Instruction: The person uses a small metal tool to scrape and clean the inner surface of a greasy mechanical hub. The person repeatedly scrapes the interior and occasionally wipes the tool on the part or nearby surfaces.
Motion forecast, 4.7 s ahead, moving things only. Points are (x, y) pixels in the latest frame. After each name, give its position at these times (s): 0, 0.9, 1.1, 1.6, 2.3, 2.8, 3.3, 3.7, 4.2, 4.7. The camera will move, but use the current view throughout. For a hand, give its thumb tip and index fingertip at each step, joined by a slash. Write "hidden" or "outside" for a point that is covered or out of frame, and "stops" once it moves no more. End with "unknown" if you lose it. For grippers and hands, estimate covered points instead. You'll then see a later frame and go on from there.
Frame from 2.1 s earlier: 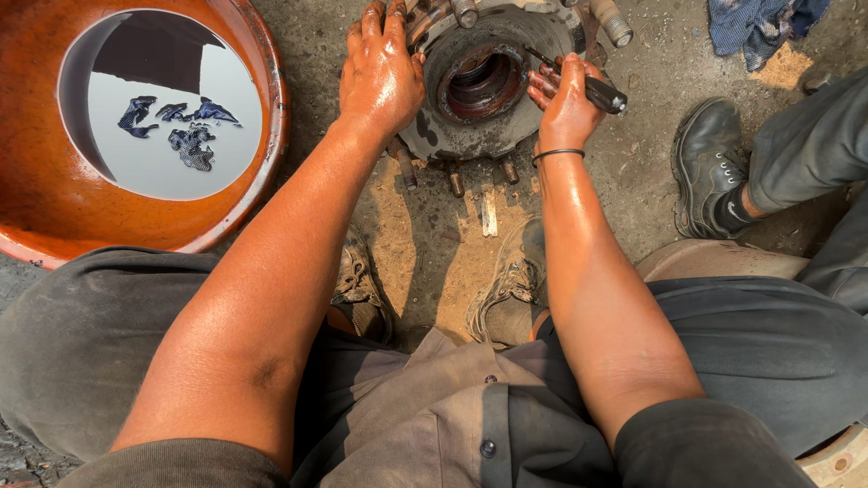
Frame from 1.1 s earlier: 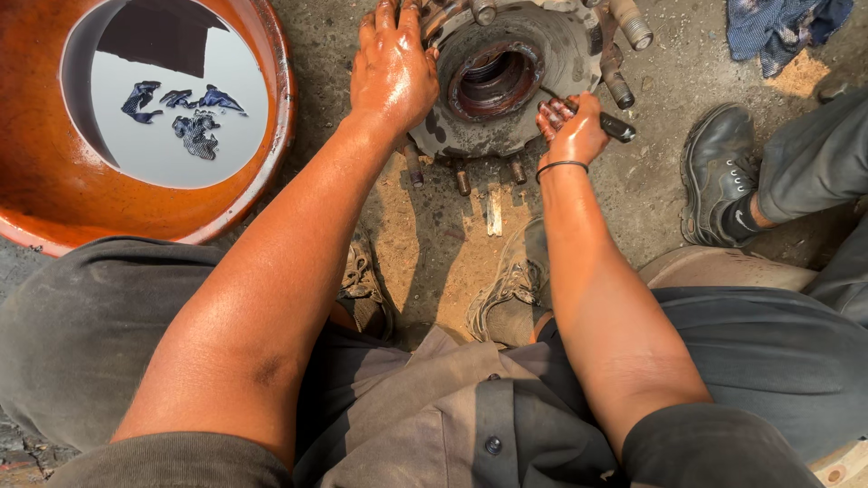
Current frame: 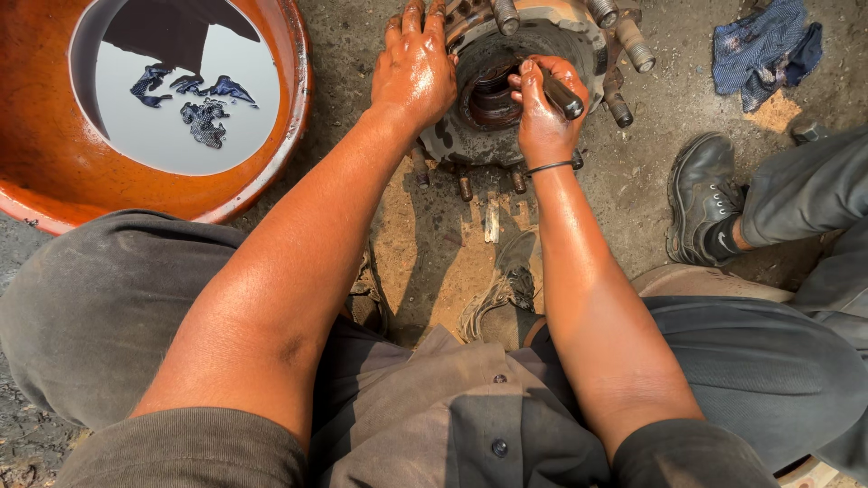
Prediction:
black-handled screwdriver: (551, 85) (562, 84) (518, 93) (589, 78) (606, 83) (493, 106) (456, 191) (445, 203) (429, 195) (422, 168)
left hand: (448, 60)/(435, 3) (448, 60)/(435, 3) (451, 58)/outside (449, 60)/(435, 1) (446, 58)/outside (449, 62)/(437, 2) (444, 55)/(434, 4) (441, 51)/(437, 10) (439, 37)/(433, 17) (438, 36)/(433, 19)
right hand: (525, 69)/(522, 70) (536, 59)/(529, 63) (513, 74)/(511, 86) (575, 58)/(567, 66) (588, 56)/(580, 64) (469, 93)/(471, 84) (458, 167)/(455, 163) (449, 170)/(438, 172) (428, 188)/(426, 177) (439, 151)/(427, 147)

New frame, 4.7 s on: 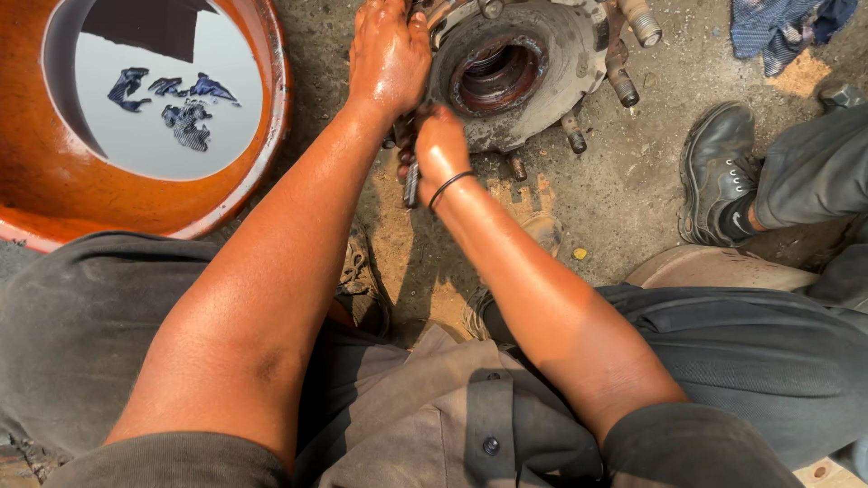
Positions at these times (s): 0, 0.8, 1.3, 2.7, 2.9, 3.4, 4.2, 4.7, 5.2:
black-handled screwdriver: (415, 160) (434, 154) (447, 171) (459, 167) (458, 135) (461, 133) (448, 177) (496, 103) (527, 96)
left hand: (415, 21)/(409, 2) (412, 20)/outside (414, 16)/(407, 0) (411, 17)/outside (411, 19)/outside stops
right hand: (432, 141)/(419, 137) (444, 125)/(436, 137) (445, 158)/(445, 159) (445, 126)/(446, 146) (451, 108)/(445, 125) (451, 93)/(448, 111) (440, 130)/(432, 143) (498, 55)/(488, 73) (517, 54)/(510, 71)

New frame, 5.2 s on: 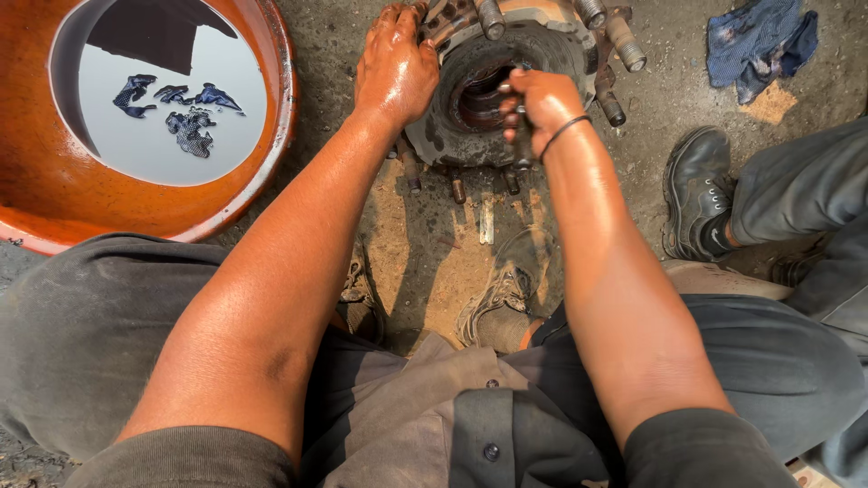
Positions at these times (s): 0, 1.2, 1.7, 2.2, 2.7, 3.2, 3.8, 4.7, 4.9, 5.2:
black-handled screwdriver: (522, 115) (540, 93) (559, 91) (567, 89) (553, 94) (550, 91) (553, 89) (548, 92) (561, 84) (566, 97)
right hand: (515, 76)/(507, 91) (525, 78)/(524, 69) (538, 79)/(540, 60) (541, 81)/(543, 65) (543, 81)/(538, 62) (537, 84)/(533, 60) (534, 71)/(531, 60) (536, 80)/(529, 62) (546, 80)/(541, 69) (554, 90)/(550, 75)

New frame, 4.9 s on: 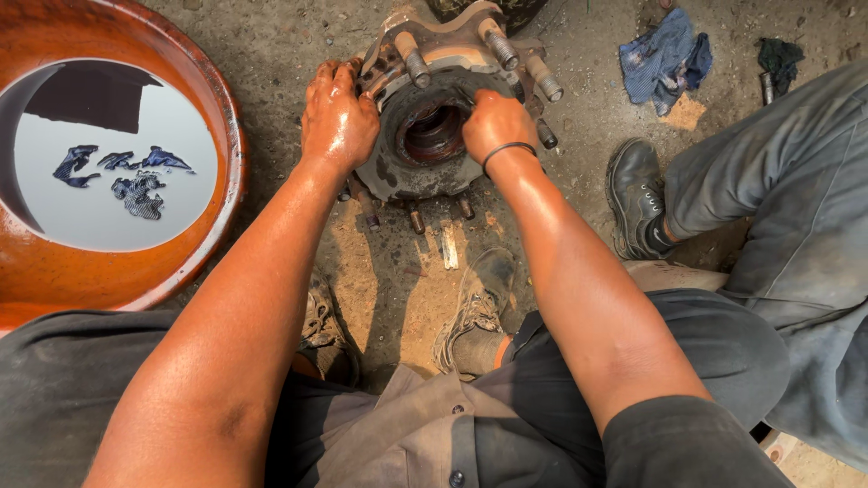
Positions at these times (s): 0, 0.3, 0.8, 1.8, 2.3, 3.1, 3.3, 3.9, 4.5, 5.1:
black-handled screwdriver: (496, 119) (503, 130) (503, 125) (468, 147) (467, 145) (466, 151) (475, 136) (509, 114) (502, 119) (521, 151)
right hand: (481, 118)/(476, 108) (490, 125)/(485, 112) (480, 122)/(478, 115) (443, 131)/(441, 122) (438, 125)/(439, 118) (439, 127)/(439, 122) (453, 119)/(456, 111) (483, 119)/(482, 107) (473, 118)/(470, 104) (499, 149)/(497, 140)

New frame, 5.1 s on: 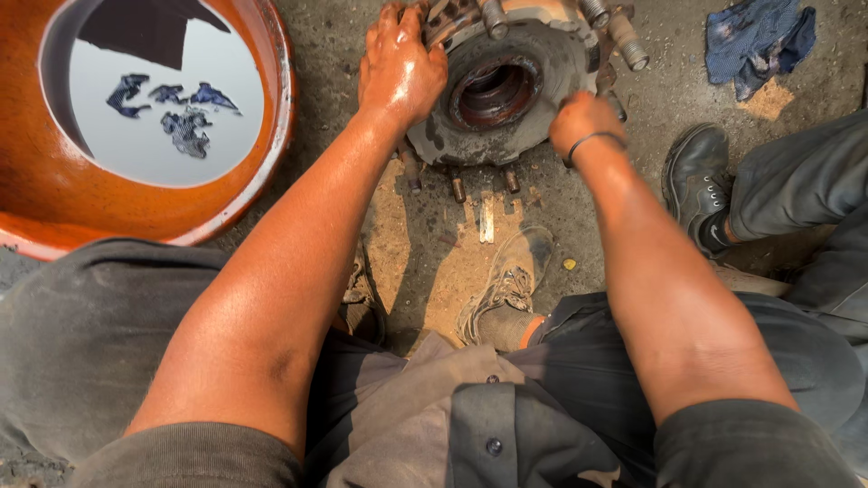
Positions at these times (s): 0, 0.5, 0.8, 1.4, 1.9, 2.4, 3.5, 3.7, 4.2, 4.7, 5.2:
black-handled screwdriver: (583, 125) (529, 169) (549, 153) (492, 195) (480, 191) (450, 164) (438, 173) (489, 183) (457, 193) (477, 196) (515, 182)
right hand: (559, 119)/(558, 109) (517, 146)/(521, 142) (536, 134)/(538, 139) (474, 157)/(470, 167) (472, 156)/(467, 162) (449, 121)/(443, 133) (442, 127)/(440, 139) (488, 148)/(482, 154) (458, 161)/(460, 156) (471, 165)/(473, 165) (504, 160)/(506, 161)

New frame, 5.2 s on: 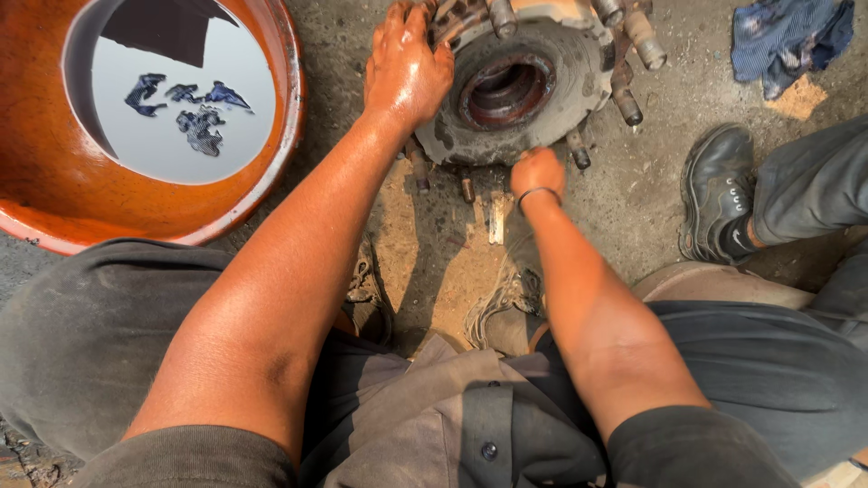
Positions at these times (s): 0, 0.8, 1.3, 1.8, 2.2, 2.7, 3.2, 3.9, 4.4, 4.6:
black-handled screwdriver: (532, 179) (579, 160) (525, 169) (583, 166) (554, 183) (565, 189) (542, 181) (589, 158) (599, 152) (547, 177)
left hand: (442, 47)/(423, 8) (442, 46)/(425, 2) (440, 47)/(425, 2) (456, 58)/(433, 17) (465, 67)/(444, 23) (466, 74)/(451, 39) (454, 40)/outside stops
right hand: (520, 156)/(523, 158) (549, 152)/(555, 152) (500, 158)/(502, 157) (533, 157)/(554, 158) (532, 153)/(545, 155) (545, 179)/(555, 175) (525, 167)/(526, 168) (568, 146)/(568, 150) (572, 143)/(574, 149) (538, 157)/(539, 158)

